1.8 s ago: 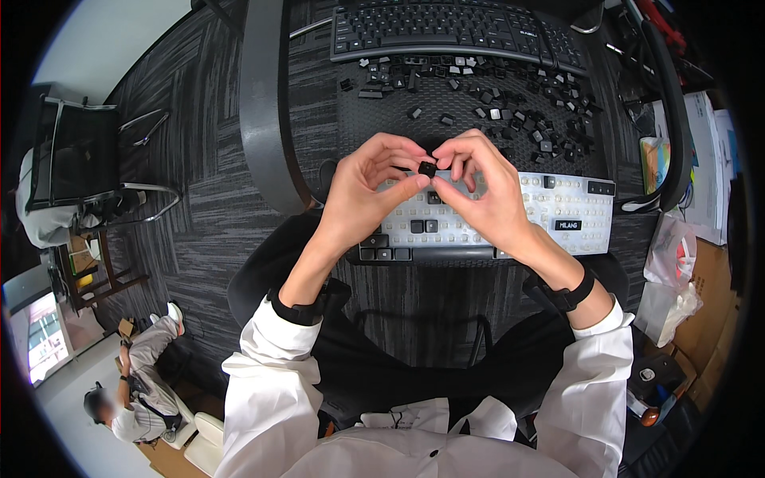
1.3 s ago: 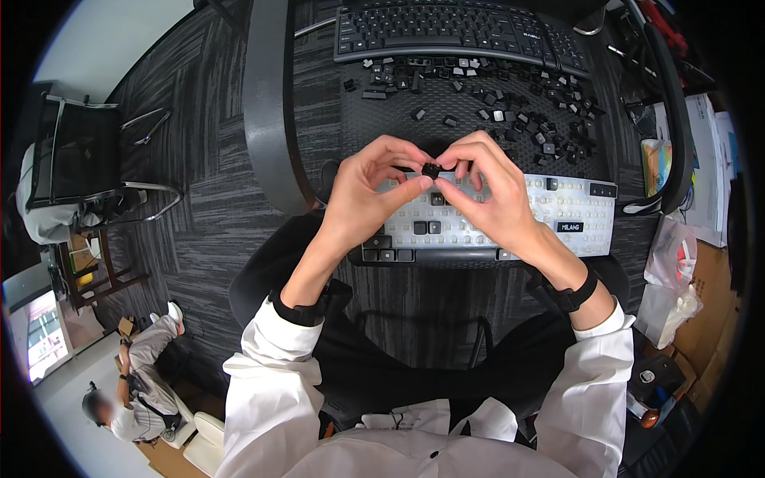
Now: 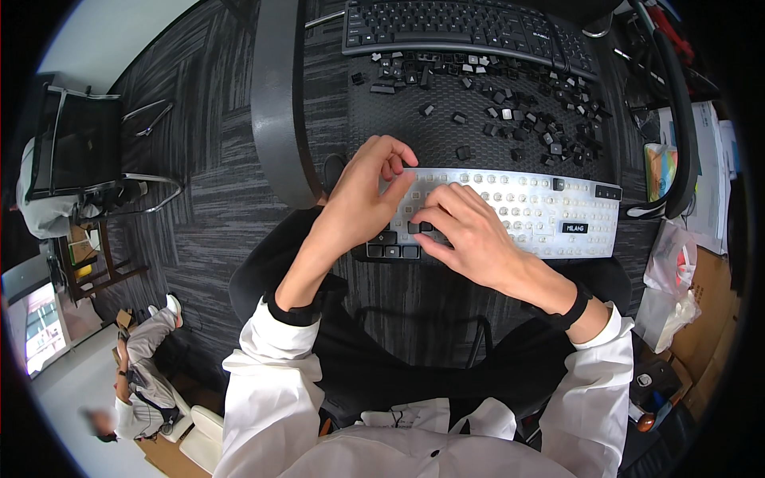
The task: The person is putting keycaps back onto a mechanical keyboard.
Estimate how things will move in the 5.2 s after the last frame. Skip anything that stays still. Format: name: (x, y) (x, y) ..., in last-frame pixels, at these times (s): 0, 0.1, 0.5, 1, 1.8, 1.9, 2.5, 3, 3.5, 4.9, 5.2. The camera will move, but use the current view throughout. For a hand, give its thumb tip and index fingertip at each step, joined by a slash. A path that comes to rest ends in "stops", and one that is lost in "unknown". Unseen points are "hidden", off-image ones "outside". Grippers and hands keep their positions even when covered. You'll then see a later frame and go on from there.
small black keycap: (464, 152) (464, 152) (464, 152) (464, 152) (464, 152) (464, 152) (465, 150) (441, 171) (438, 168) (435, 178) (417, 196)
left hand: (408, 181)/(410, 160) (406, 202)/(417, 165) (403, 221)/(424, 168) (408, 215)/(406, 192) (405, 223)/(389, 219) (405, 218)/(390, 214) (420, 175)/(411, 176) (434, 174)/(434, 160) (433, 175)/(430, 162) (433, 176)/(433, 181) (403, 162)/(406, 152)
right hand: (423, 238)/(424, 222) (421, 237)/(422, 221) (419, 236)/(421, 221) (418, 236)/(421, 222) (417, 231)/(423, 226) (415, 230)/(421, 224) (469, 160)/(472, 147) (444, 183)/(444, 163) (444, 186)/(446, 149) (439, 191)/(443, 173) (428, 209)/(434, 190)

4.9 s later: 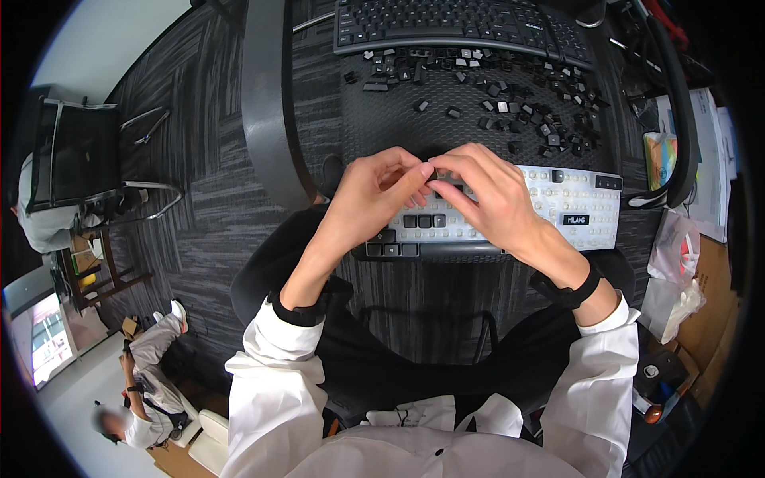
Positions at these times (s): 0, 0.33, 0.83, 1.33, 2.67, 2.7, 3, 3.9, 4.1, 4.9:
small black keycap: (432, 174) (414, 193) (396, 225) (398, 225) hidden hidden hidden (396, 222) stops
small black keycap: (453, 112) (453, 112) (453, 112) (453, 112) (453, 112) (453, 112) (453, 112) (453, 112) (454, 115) (440, 158)
left hand: (429, 172)/(430, 177) (399, 159)/(401, 149) (384, 217)/(407, 166) (389, 225)/(412, 168) (388, 222)/(411, 167) (388, 221)/(411, 166) (390, 220)/(404, 152) (406, 151)/(411, 123) (407, 146)/(412, 124) (434, 161)/(437, 142)
right hand: (436, 187)/(439, 169) (426, 206)/(431, 187) (407, 235)/(410, 220) (405, 236)/(408, 222) (404, 235)/(406, 219) (404, 235)/(406, 220) (404, 233)/(408, 221) (457, 126)/(460, 107) (457, 126)/(462, 114) (446, 172)/(447, 152)

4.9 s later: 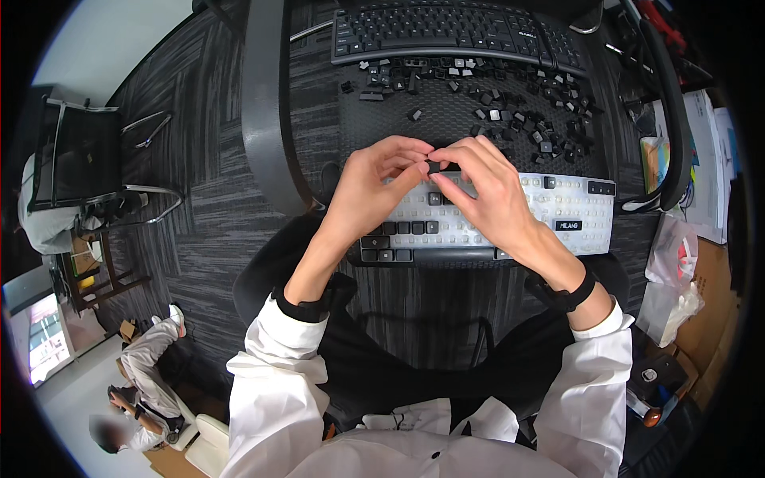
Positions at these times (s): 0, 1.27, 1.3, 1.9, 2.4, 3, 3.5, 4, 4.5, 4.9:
small black keycap: (433, 166) (434, 178) (435, 176) (403, 210) (408, 211) (407, 213) hidden hidden hidden hidden
left hand: (427, 169)/(430, 150) (389, 182)/(404, 153) (388, 182)/(404, 154) (389, 196)/(405, 156) (397, 214)/(411, 174) (399, 213)/(410, 173) (395, 218)/(410, 172) (395, 213)/(407, 172) stops
right hand: (438, 179)/(439, 160) (435, 195)/(420, 173) (440, 190)/(421, 169) (412, 217)/(412, 203) (411, 222)/(413, 209) (409, 223)/(413, 211) (406, 225)/(412, 216) (407, 223)/(412, 216) (401, 220)/(408, 215) (404, 217)/(409, 210)

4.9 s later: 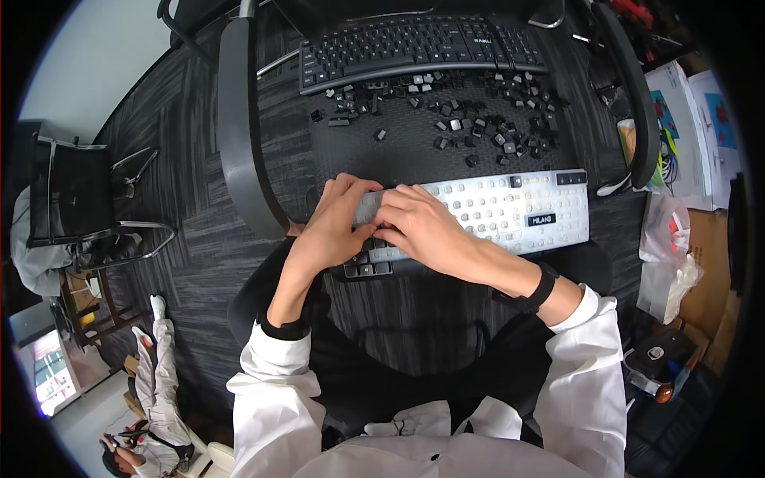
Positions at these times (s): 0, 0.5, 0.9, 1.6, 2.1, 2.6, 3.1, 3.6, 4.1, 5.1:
left hand: (369, 226)/(377, 190) (370, 200)/(368, 170) (367, 187)/(358, 167) (305, 216)/(294, 177) (279, 219)/(276, 196) (358, 220)/(326, 177) (381, 255)/(355, 177) (328, 364)/(312, 322) (313, 373)/(294, 360) (340, 266)/(313, 270)
right hand: (380, 232)/(384, 225) (392, 177)/(387, 144) (576, 177)/(574, 164) (527, 185)/(524, 172) (499, 168)/(498, 154) (566, 188)/(571, 173) (605, 186)/(607, 172) (584, 160)/(581, 141) (537, 144)/(530, 127) (478, 145)/(474, 140)

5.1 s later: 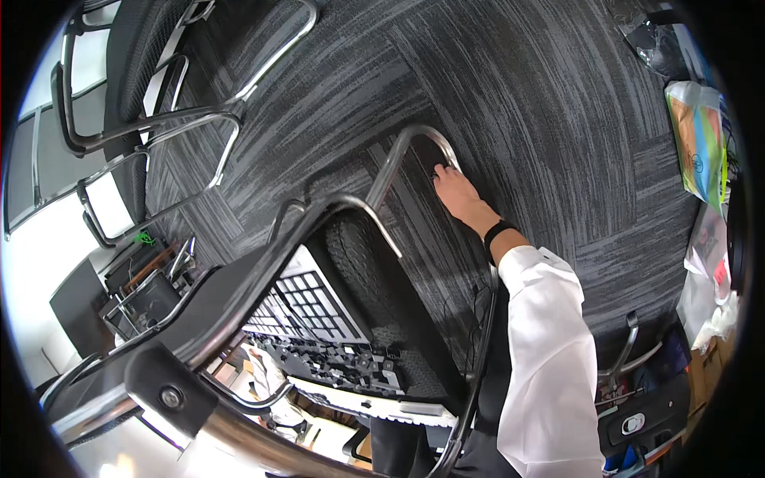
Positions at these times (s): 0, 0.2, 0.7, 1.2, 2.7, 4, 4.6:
wide black keycap: hidden (465, 202) (551, 416) hidden (324, 397) (310, 382) (314, 393)
left hand: (296, 417)/(293, 406) (300, 422)/(297, 410) (305, 441)/(304, 427) outside/(306, 472) (286, 419)/(290, 413) (306, 393)/(305, 384) (312, 392)/(312, 390)
right hand: (446, 187)/(443, 177) (451, 206)/(454, 201) (547, 406)/(551, 381) outside (324, 408)/(317, 401) (324, 397)/(303, 397) (319, 401)/(299, 404)

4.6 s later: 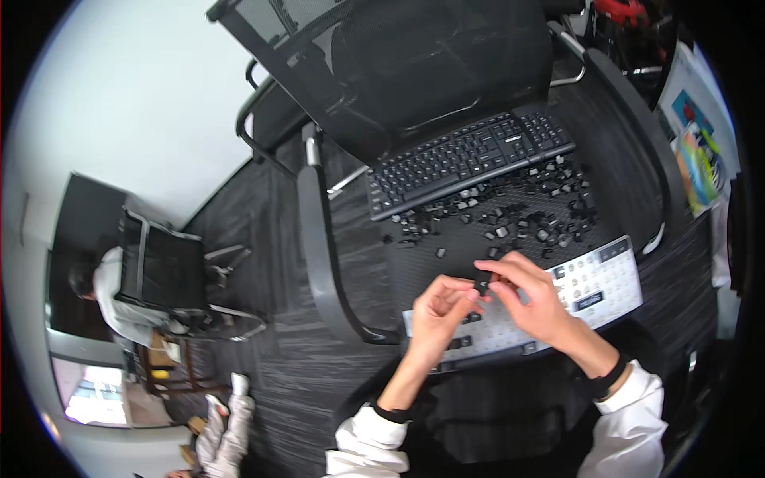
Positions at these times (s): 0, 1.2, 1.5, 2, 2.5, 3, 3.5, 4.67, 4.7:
wide black keycap: (482, 282) (482, 280) (479, 292) (481, 293) (498, 280) (500, 275) (503, 273) (510, 275) (510, 275)
left hand: (472, 292)/(473, 288) (483, 296)/(475, 264) (481, 306)/(471, 280) (478, 302)/(478, 275) (485, 283)/(486, 273) (490, 282)/(493, 265) (489, 281)/(494, 268) (493, 277)/(500, 278) (492, 278)/(500, 278)
right hand: (495, 283)/(481, 261) (495, 287)/(477, 261) (492, 307)/(475, 272) (485, 309)/(474, 274) (499, 290)/(492, 268) (511, 284)/(503, 263) (514, 276)/(505, 257) (524, 277)/(512, 262) (524, 278)/(511, 262)

